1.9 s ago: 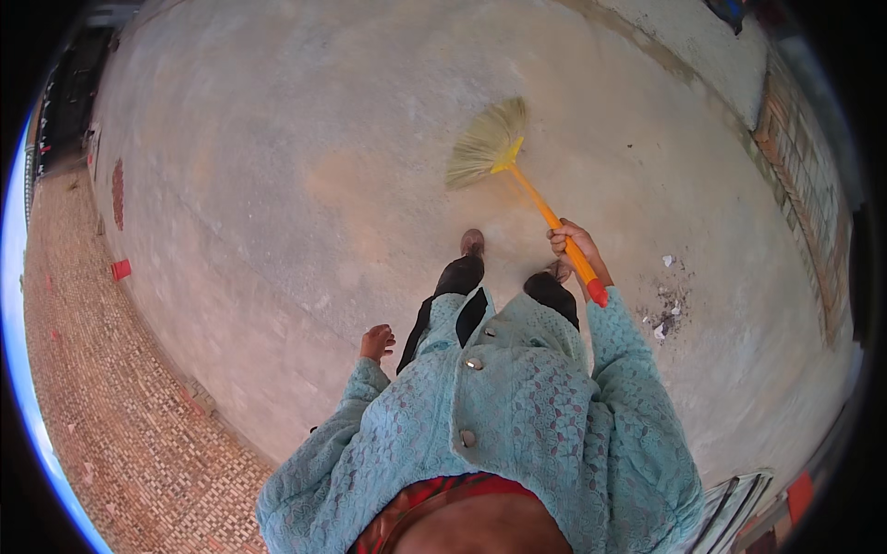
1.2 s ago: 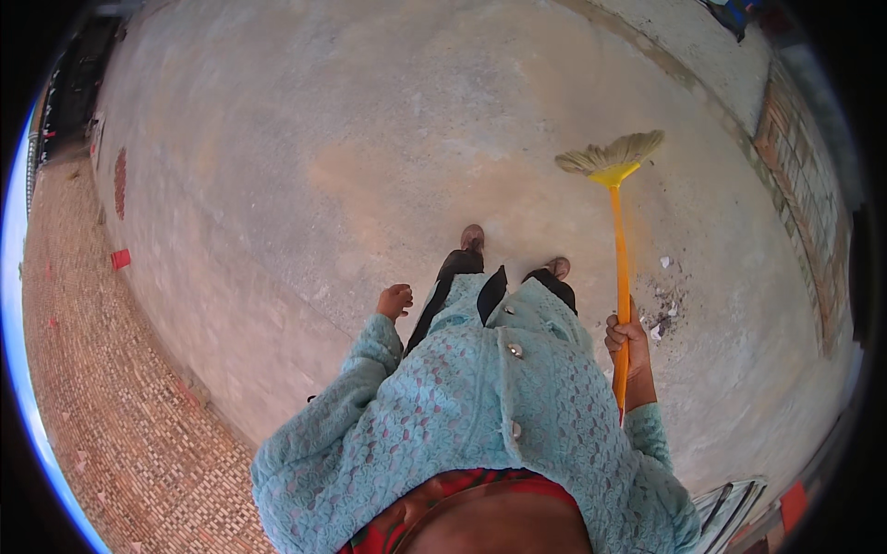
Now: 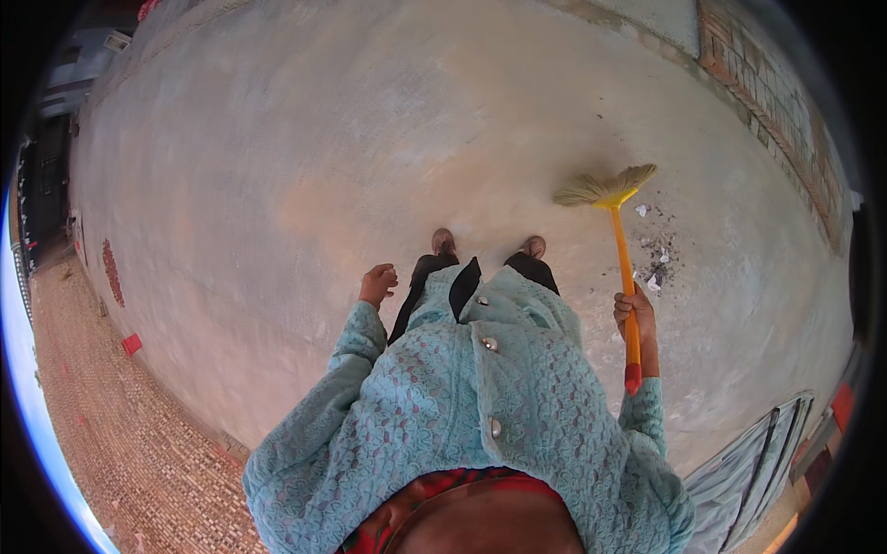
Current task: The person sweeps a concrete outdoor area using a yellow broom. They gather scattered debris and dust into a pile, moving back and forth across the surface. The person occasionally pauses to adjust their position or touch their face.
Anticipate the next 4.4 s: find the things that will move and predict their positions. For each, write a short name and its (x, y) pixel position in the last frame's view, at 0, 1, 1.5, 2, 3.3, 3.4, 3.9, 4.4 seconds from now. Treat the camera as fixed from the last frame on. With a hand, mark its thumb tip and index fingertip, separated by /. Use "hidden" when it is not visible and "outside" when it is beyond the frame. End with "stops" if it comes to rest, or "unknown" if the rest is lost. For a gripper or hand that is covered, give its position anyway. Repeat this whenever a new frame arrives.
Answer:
yellow broom with orange handle: (621, 242) (388, 112) (538, 92) (591, 78) (619, 90) (586, 87) (586, 122) (686, 143)
left hand: (393, 271)/(394, 267) (379, 200)/(382, 201) (362, 211)/(366, 214) (378, 181)/(381, 182) (389, 169)/(394, 170) (393, 163)/(397, 164) (396, 153)/(397, 156) (415, 136)/(412, 138)
right hand: (627, 297)/(628, 277) (435, 141)/(424, 130) (582, 131)/(576, 134) (619, 140)/(616, 122) (630, 152)/(630, 136) (603, 145)/(599, 129) (598, 164)/(596, 162) (682, 176)/(684, 174)

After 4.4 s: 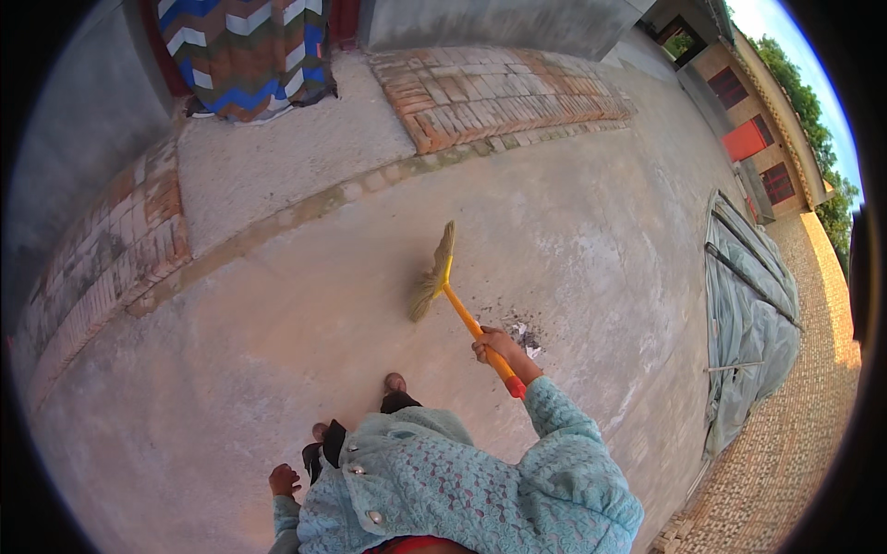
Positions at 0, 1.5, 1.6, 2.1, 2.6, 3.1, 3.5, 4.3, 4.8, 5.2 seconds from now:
yellow broom with orange handle: (459, 306) (347, 272) (355, 270) (350, 254) (262, 266) (406, 237) (356, 275) (467, 272) (399, 231) (457, 213)
left hand: (293, 468)/(292, 470) (256, 427)/(260, 427) (257, 425)/(261, 425) (255, 425)/(260, 427) (247, 442)/(251, 442) (246, 416)/(250, 416) (243, 417)/(247, 417) (248, 370)/(249, 368) (254, 344)/(255, 343) (262, 322)/(265, 324)
right hand: (476, 342)/(476, 329) (391, 295)/(389, 296) (402, 292)/(399, 293) (400, 304)/(391, 283) (300, 279)/(299, 275) (434, 255)/(428, 257) (398, 324)/(392, 302) (476, 309)/(479, 299) (432, 269)/(426, 258) (478, 240)/(476, 239)

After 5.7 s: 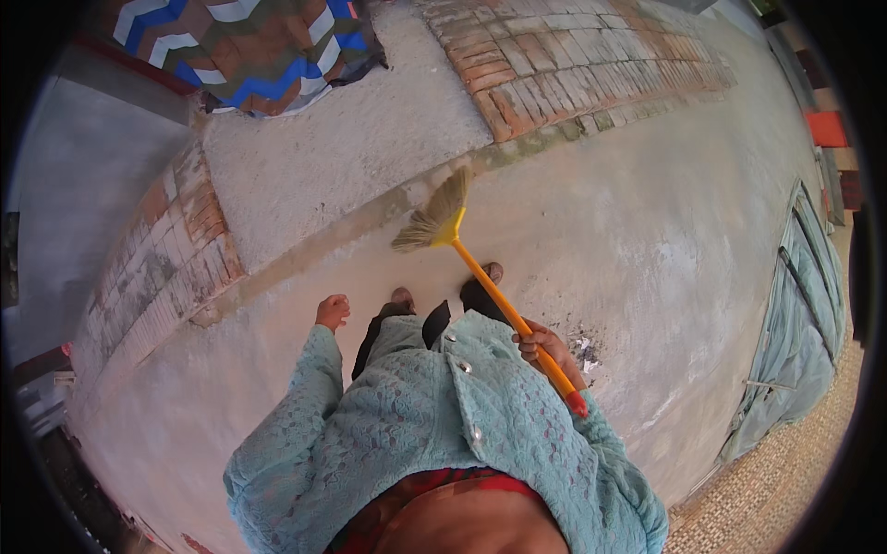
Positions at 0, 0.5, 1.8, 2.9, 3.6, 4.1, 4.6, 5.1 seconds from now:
yellow broom with orange handle: (478, 271) (561, 211) (616, 216) (553, 315) (641, 281) (622, 229) (644, 290) (639, 263)
left hand: (347, 307)/(347, 301) (368, 311)/(367, 307) (424, 157)/(424, 161) (440, 131)/(435, 133) (442, 142)/(437, 144) (420, 137)/(415, 138) (439, 149)/(434, 152) (451, 140)/(445, 141)
right hand: (529, 338)/(519, 317) (590, 249)/(585, 245) (603, 254)/(611, 253) (552, 317)/(550, 316) (614, 293)/(614, 296) (614, 240)/(613, 242) (626, 307)/(625, 309) (622, 287)/(620, 287)

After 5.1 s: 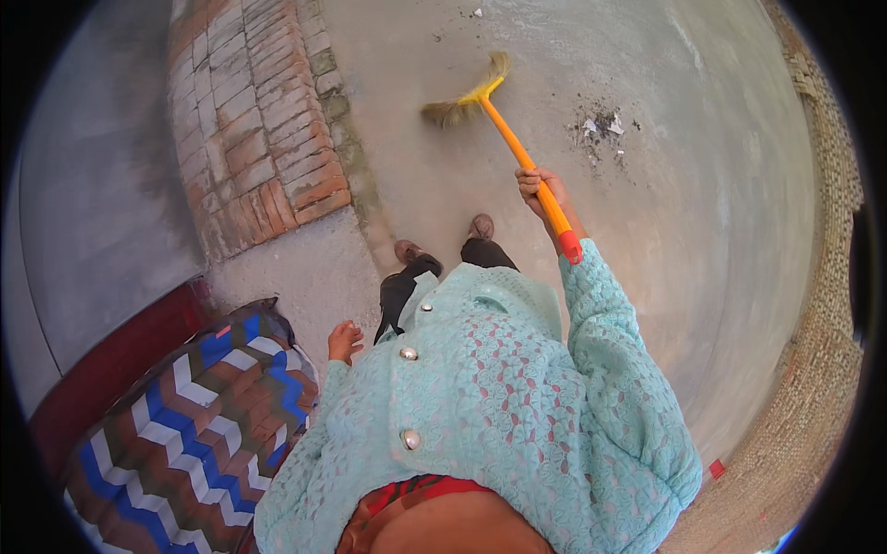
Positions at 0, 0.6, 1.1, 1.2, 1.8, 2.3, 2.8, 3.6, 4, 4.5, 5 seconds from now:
yellow broom with orange handle: (504, 132) (659, 237) (567, 152) (553, 112) (627, 102) (639, 185) (575, 36) (588, 69) (642, 108) (626, 140) (649, 113)
left hand: (352, 324)/(353, 320) (371, 265)/(370, 262) (362, 271)/(362, 269) (362, 259)/(364, 258) (354, 167)/(356, 169) (363, 163)/(362, 167) (364, 150)/(365, 153) (361, 160)/(361, 161) (385, 131)/(386, 135) (362, 161)/(363, 163) (386, 120)/(385, 122)
right hand: (532, 172)/(530, 172) (639, 275)/(642, 268) (561, 167)/(565, 169) (552, 132)/(555, 134) (616, 180)/(629, 168) (628, 197)/(629, 200) (578, 107)/(582, 100) (581, 109)/(580, 103) (632, 187)/(636, 171) (607, 176)/(609, 173) (627, 190)/(639, 176)

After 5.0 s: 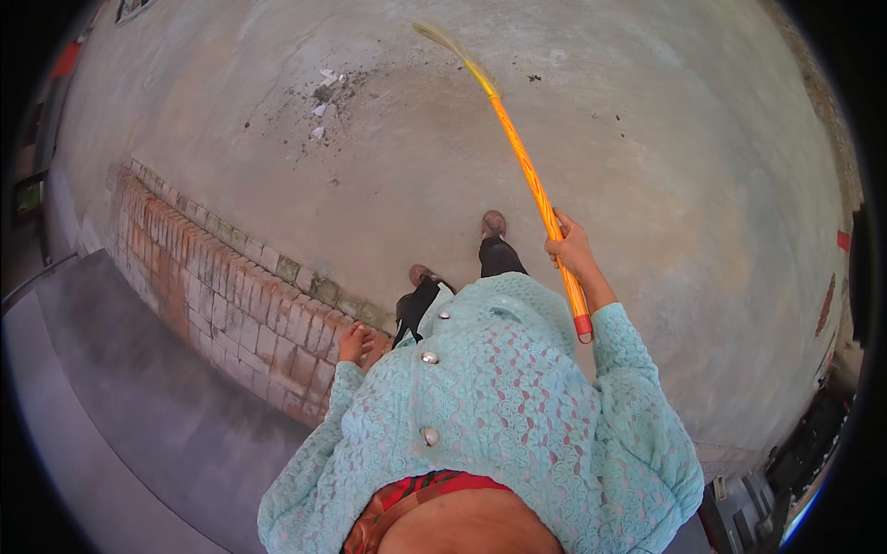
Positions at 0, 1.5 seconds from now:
yellow broom with orange handle: (516, 143) (465, 61)
left hand: (362, 328)/(363, 324) (463, 165)/(462, 162)
right hand: (552, 246)/(557, 209) (504, 122)/(510, 116)

